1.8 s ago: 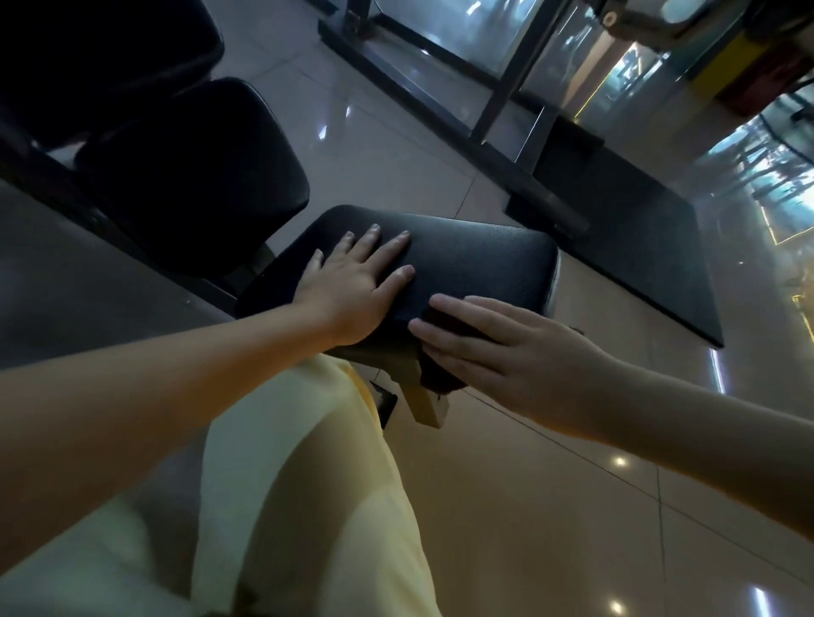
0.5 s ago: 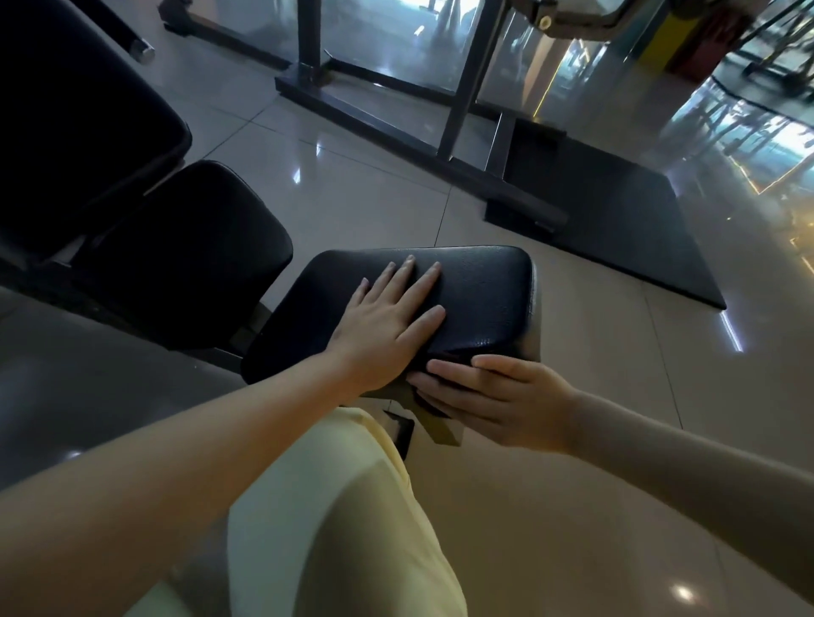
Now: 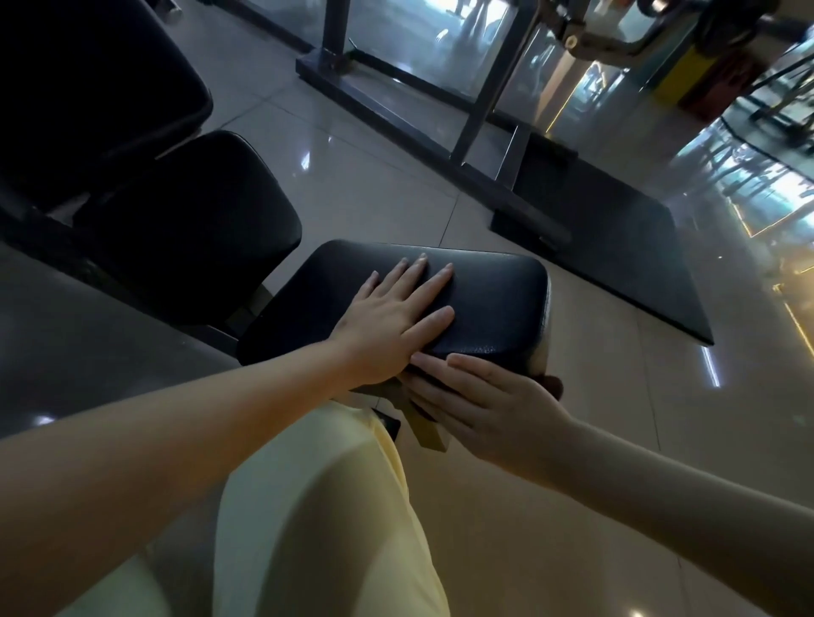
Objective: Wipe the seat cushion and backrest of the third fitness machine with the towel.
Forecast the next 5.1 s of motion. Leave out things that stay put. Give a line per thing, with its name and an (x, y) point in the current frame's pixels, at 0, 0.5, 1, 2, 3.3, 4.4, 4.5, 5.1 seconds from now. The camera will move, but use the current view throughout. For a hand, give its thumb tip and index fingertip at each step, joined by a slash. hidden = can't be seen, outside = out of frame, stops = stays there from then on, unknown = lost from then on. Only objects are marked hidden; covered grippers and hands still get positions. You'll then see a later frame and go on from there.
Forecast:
dark red towel: (509, 388) (547, 321) (548, 314) (558, 331) (555, 387) (549, 277) (481, 255) (412, 248)
left hand: (442, 312)/(448, 264) (521, 314)/(539, 279) (502, 282)/(506, 273) (522, 281)/(527, 245) (511, 279)/(524, 240) (456, 275)/(394, 251) (457, 274)/(395, 251) (408, 267)/(341, 249)
right hand: (456, 393)/(416, 380) (531, 305)/(530, 281) (516, 266)/(528, 232) (549, 281)/(542, 266) (539, 298)/(532, 282) (494, 250)/(483, 253) (459, 250)/(446, 251) (402, 250)/(392, 251)

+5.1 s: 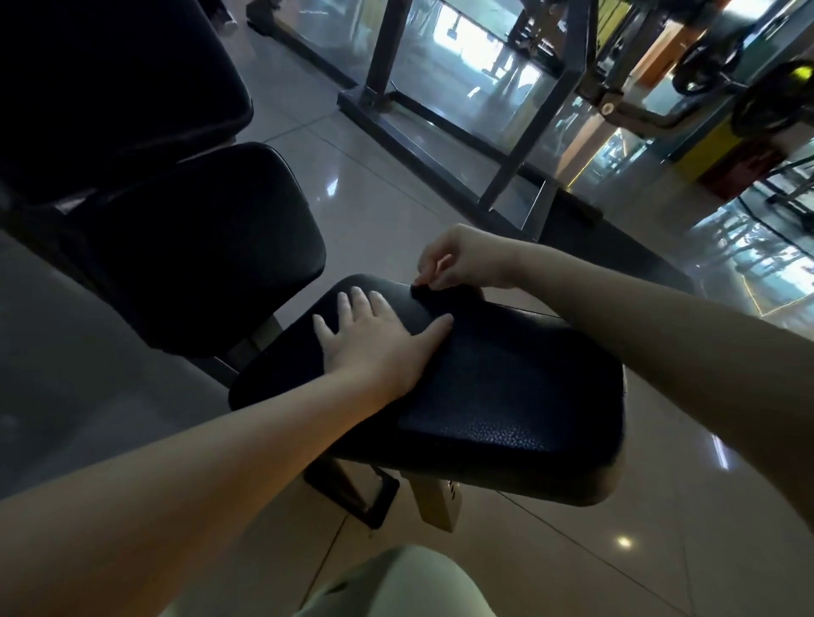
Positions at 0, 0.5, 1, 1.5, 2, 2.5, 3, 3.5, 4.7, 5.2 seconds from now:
dark red towel: (449, 295) (417, 289) (390, 281) (453, 256) outside hidden hidden hidden outside (390, 466)
left hand: (447, 318)/(369, 286) (445, 317)/(372, 283) (448, 318)/(376, 282) (422, 260)/(384, 215) outside unknown
right hand: (436, 295)/(427, 296) (404, 284)/(399, 279) (377, 275)/(368, 279) (431, 218)/(418, 219) outside unknown

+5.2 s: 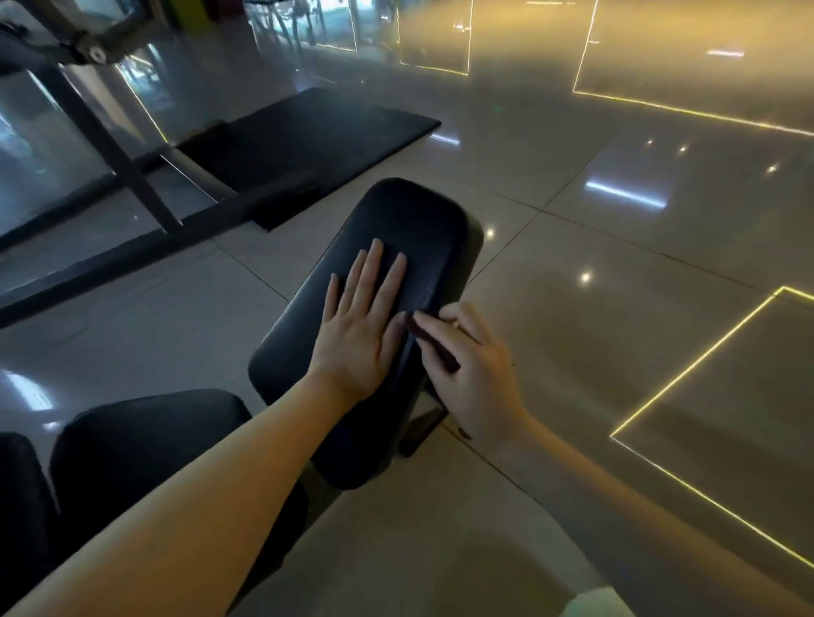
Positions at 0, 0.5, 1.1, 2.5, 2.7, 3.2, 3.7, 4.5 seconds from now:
dark red towel: (436, 356) (442, 392) (432, 413) (390, 511) (345, 544) (171, 497) (152, 484) outside
left hand: (409, 310)/(399, 258) (386, 342)/(384, 289) (364, 358)/(363, 307) (372, 359)/(366, 304) (320, 387)/(321, 318) (38, 522)/(4, 446) (61, 508)/(25, 430) (75, 501)/(66, 431)
right hand: (423, 332)/(423, 308) (419, 346)/(412, 322) (401, 364)/(396, 340) (359, 461)/(349, 434) (309, 471)/(297, 446) (83, 462)/(75, 446) (47, 431)/(48, 425) outside

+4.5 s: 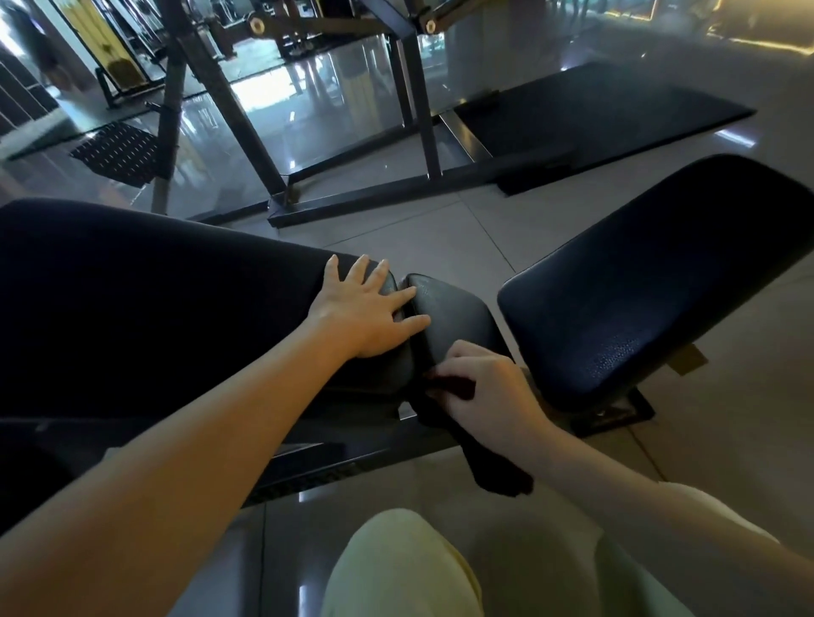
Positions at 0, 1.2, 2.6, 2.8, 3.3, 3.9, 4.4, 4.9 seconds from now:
dark red towel: (481, 439) (473, 438) (483, 325) (454, 318) (486, 320) (450, 386) (453, 394) (458, 415)
left hand: (422, 315)/(415, 277) (441, 350)/(425, 288) (443, 326)/(416, 265) (442, 325)/(410, 262) (439, 328)/(402, 263) (380, 294)/(371, 253) stops
right hand: (430, 387)/(423, 382) (474, 387)/(470, 384) (453, 278)/(450, 282) (421, 263)/(417, 266) (456, 271)/(456, 276) (408, 328)/(402, 330) (407, 338)/(410, 346) (409, 349)/(409, 357)

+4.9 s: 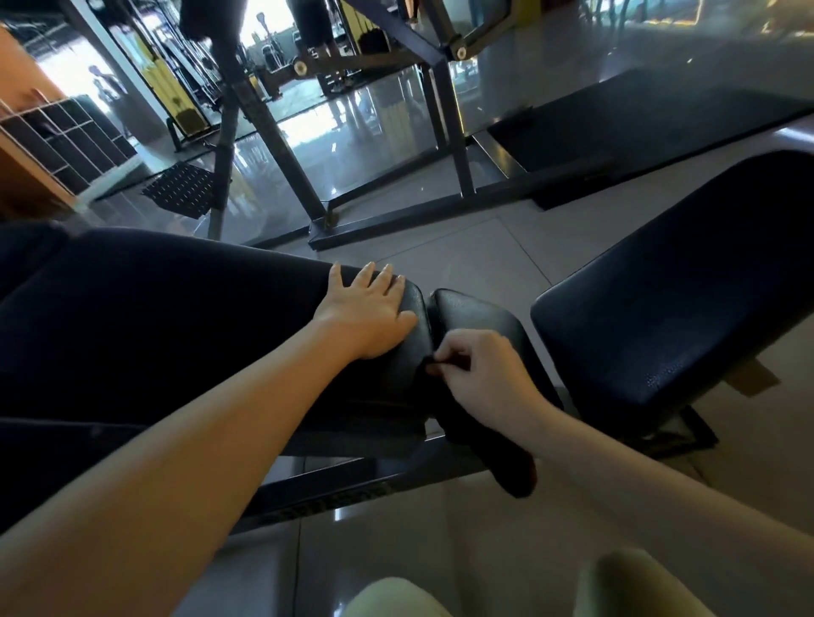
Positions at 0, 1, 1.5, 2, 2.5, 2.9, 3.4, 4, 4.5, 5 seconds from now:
dark red towel: (486, 433) (308, 310) (59, 372) (133, 404) (227, 398) (218, 397) (247, 410) (293, 416) (360, 387) (224, 249)
left hand: (408, 305)/(400, 269) (287, 319)/(271, 283) outside/(9, 256) (51, 308)/(60, 259) (161, 310)/(178, 265) (196, 329)/(244, 282) (230, 325)/(255, 274) (245, 329)/(262, 280) (253, 323)/(267, 270) (221, 313)/(236, 256)
right hand: (435, 364)/(435, 372) (292, 322)/(283, 300) (11, 374)/outside (86, 402)/(74, 398) (183, 396)/(165, 391) (173, 388)/(161, 386) (245, 374)/(246, 362) (310, 377)/(316, 372) (390, 322)/(390, 310) (223, 218)/(225, 216)

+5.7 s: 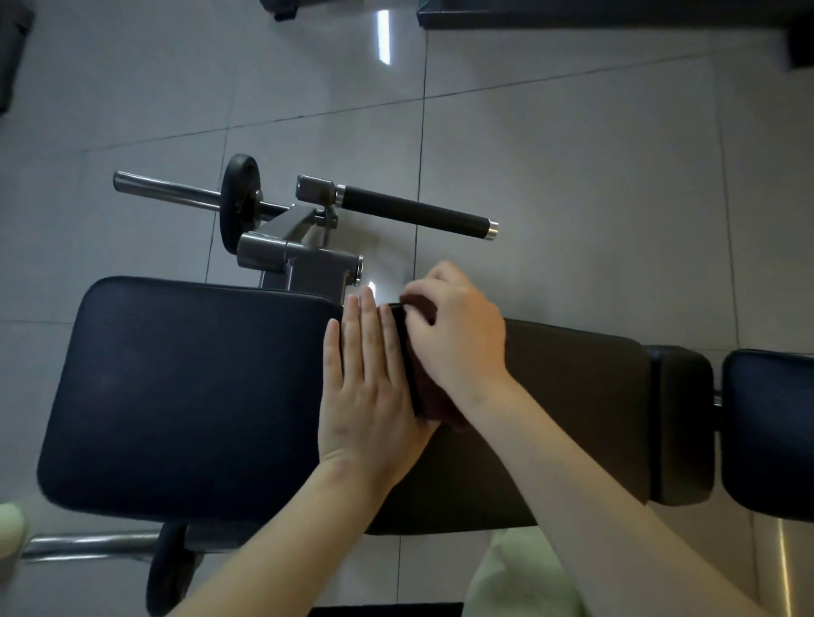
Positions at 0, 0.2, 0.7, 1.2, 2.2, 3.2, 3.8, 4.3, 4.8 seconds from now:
dark red towel: (432, 369) (444, 371) (539, 385) (613, 394) (482, 380) (380, 418) (364, 386) (366, 390) (331, 539)
left hand: (455, 377)/(375, 305) (462, 381)/(387, 312) (538, 417)/(501, 341) (607, 407)/(608, 338) (446, 441)/(466, 374) (324, 443)/(318, 365) (308, 438)/(293, 358) (284, 421)/(275, 358) (267, 406)/(242, 337)
right hand: (408, 295)/(402, 294) (420, 299)/(411, 294) (515, 317)/(504, 308) (607, 330)/(599, 324) (470, 302)/(460, 295) (365, 385)/(356, 364) (342, 318)/(339, 300) (339, 319)/(332, 302) (305, 482)/(293, 459)

